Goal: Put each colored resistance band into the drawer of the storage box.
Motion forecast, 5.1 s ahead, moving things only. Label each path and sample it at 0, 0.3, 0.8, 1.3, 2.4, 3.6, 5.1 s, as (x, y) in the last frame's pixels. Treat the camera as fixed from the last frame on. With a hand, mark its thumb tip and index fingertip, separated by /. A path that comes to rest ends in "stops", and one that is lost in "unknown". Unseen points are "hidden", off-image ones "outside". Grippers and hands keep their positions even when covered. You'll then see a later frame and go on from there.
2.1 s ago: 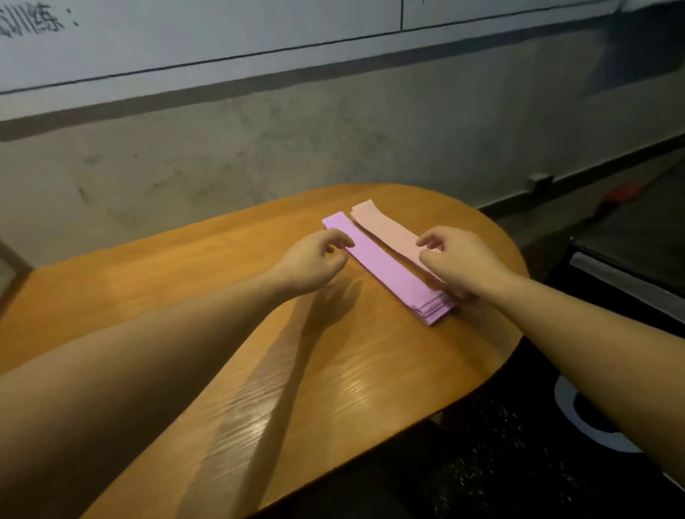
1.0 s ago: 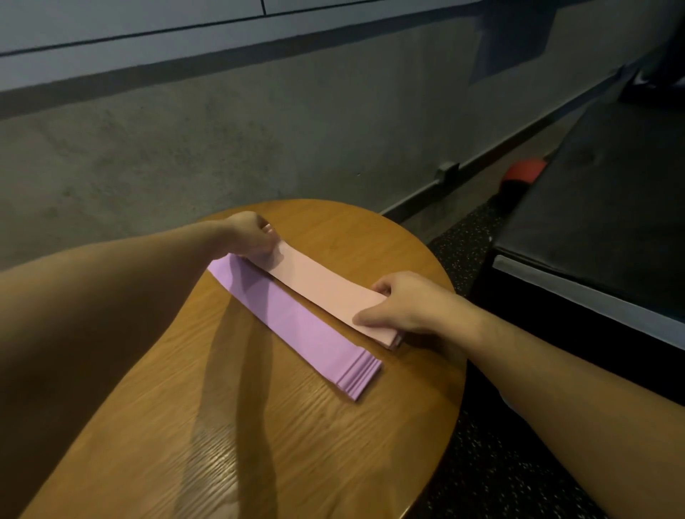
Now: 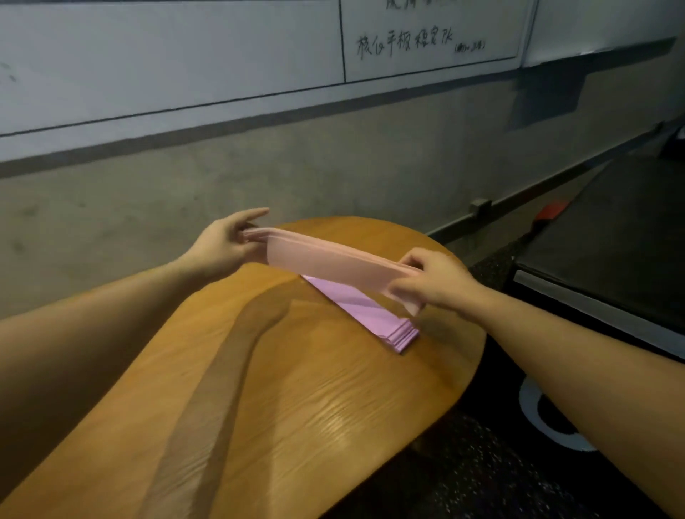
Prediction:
stack of pink resistance bands: (334, 262) (214, 328) (50, 492) (65, 499) outside outside outside
left hand: (263, 244)/(268, 217) (110, 338)/(120, 322) outside outside outside outside outside
right hand: (389, 289)/(394, 273) (307, 323)/(294, 310) (172, 415)/(169, 397) (199, 434)/(203, 407) outside outside/(8, 482) outside

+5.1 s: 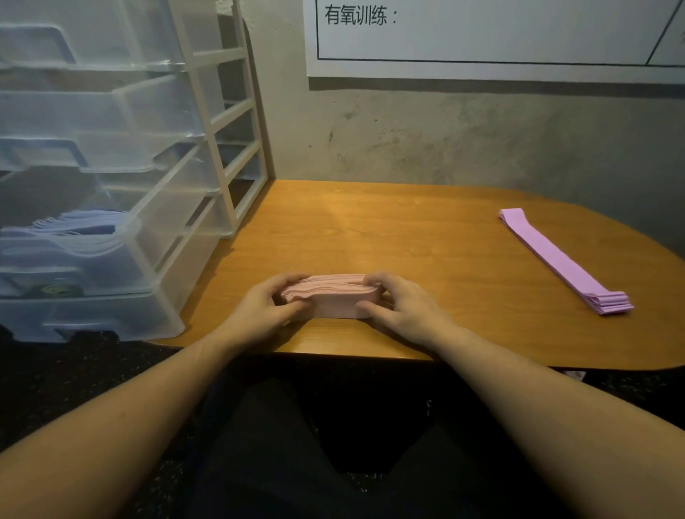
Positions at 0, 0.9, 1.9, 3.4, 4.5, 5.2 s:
stack of pink resistance bands: (333, 295) (254, 204) outside (12, 116) outside hidden
left hand: (306, 304)/(310, 275) (234, 223)/(234, 184) outside (3, 147)/(14, 122) (152, 57)/(162, 66) (497, 221)/(494, 219)
right hand: (359, 303)/(361, 283) (297, 215)/(300, 181) (66, 67)/(89, 65) (72, 136)/(85, 122) (188, 87)/(190, 89) (578, 232)/(568, 228)

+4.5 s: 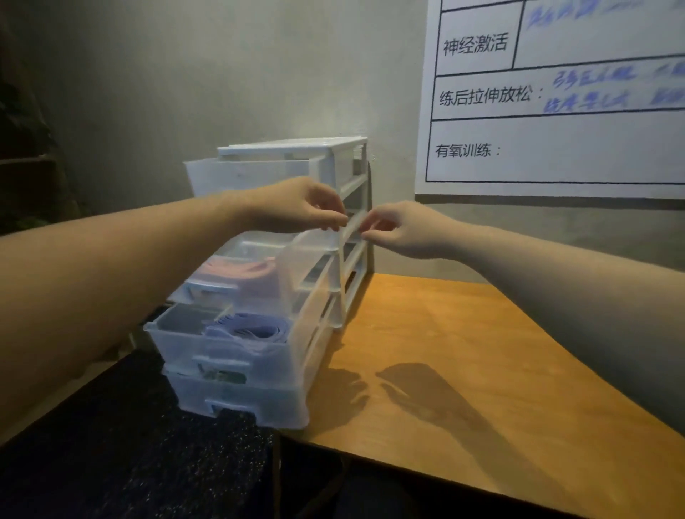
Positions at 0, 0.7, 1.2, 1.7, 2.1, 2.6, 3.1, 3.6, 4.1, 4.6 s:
stack of purple resistance bands: outside outside outside outside outside (680, 379) (543, 356) (484, 359) (493, 360) (510, 362)
left hand: (345, 220)/(347, 223) (640, 354)/(634, 349) (671, 346)/(654, 331) (653, 342)/(647, 325) (656, 343)/(658, 340) (595, 332)/(613, 323) (473, 341)/(482, 339) (425, 350)/(428, 347) (424, 349)/(429, 343) (445, 348)/(446, 334)
right hand: (360, 235)/(357, 233) outside outside outside outside outside (587, 373)/(589, 369) (529, 374)/(530, 365) (560, 384)/(564, 367) (589, 367)/(586, 349)

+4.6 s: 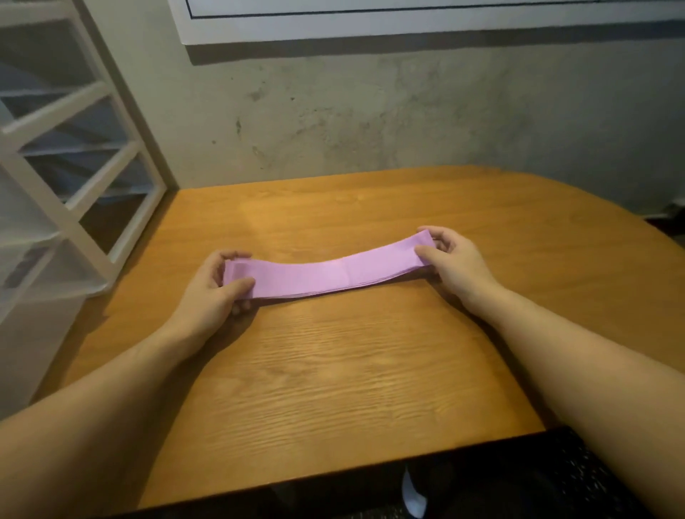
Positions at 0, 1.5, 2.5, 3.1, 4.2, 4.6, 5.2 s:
stack of purple resistance bands: (334, 274) (270, 278) (277, 290) (275, 292) outside hidden hidden
left hand: (253, 278)/(252, 258) (246, 279)/(246, 260) (245, 305)/(252, 278) (248, 293)/(244, 273) unknown
right hand: (421, 251)/(417, 231) (295, 257)/(287, 228) (317, 296)/(304, 269) (311, 293)/(310, 286) outside unknown

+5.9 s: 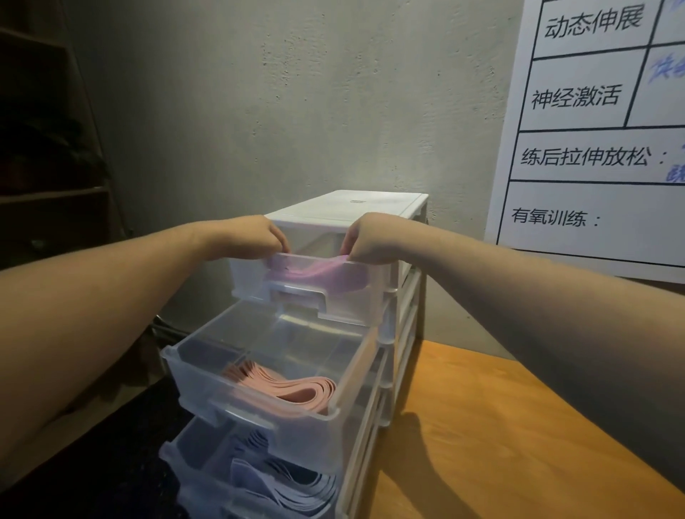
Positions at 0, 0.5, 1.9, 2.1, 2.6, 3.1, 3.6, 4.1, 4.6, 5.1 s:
stack of pink resistance bands: (283, 391) (283, 391) (283, 391) (283, 391) (279, 389) (323, 329) (344, 307) stops
stack of purple resistance bands: (316, 274) (341, 262) stops
clear plastic drawer: (308, 282) (314, 283) (332, 256) stops
clear plastic drawer: (272, 381) (272, 381) (272, 381) (272, 381) (272, 379) (316, 332) (333, 310) stops
clear plastic drawer: (262, 476) (262, 476) (262, 476) (262, 476) (262, 476) (262, 476) (262, 476) (262, 476) (277, 460) (278, 458)
left hand: (271, 249)/(290, 262) (274, 243)/(272, 222) (280, 277)/(281, 277) (264, 315)/(261, 313) (215, 395)/(211, 361) (279, 329)/(251, 284) (303, 308)/(276, 274) (287, 337)/(286, 332) (192, 513)/(208, 454) (199, 473)/(199, 443)
right hand: (347, 254)/(346, 257) (342, 268)/(349, 239) (389, 278)/(402, 274) (356, 305)/(370, 317) (314, 430)/(332, 379) (359, 337)/(393, 284) (383, 306)/(404, 283) (380, 328)/(388, 321) outside/(326, 482) outside/(322, 472)

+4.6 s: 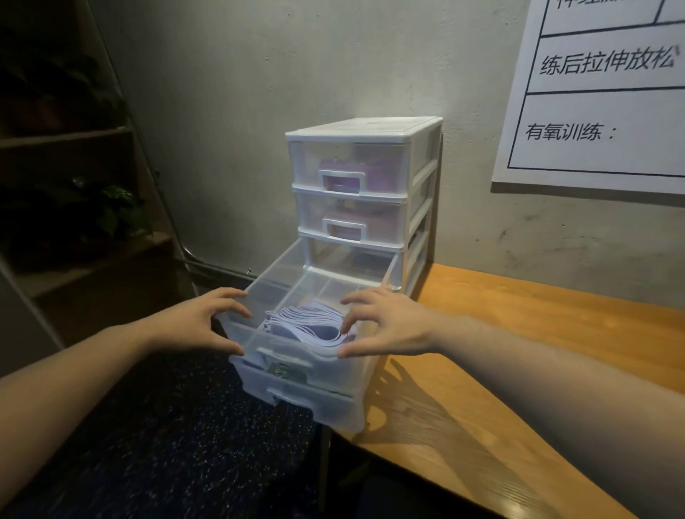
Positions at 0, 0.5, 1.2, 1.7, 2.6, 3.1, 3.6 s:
clear plastic drawer: (305, 332) (305, 329) (334, 278) (348, 264) stops
clear plastic drawer: (300, 394) (300, 394) (300, 394) (300, 394) (313, 367) (318, 361) (331, 335)
left hand: (245, 356)/(251, 324) (246, 334)/(244, 315) (291, 269)/(274, 244) (314, 259)/(296, 240) (271, 372)/(268, 355) (265, 370)/(264, 362) (284, 334)/(280, 321)
right hand: (339, 351)/(344, 338) (339, 358)/(341, 333) (371, 290)/(390, 243) (389, 260)/(410, 232) (353, 365)/(355, 356) (350, 398)/(355, 383) (359, 357)/(363, 342)

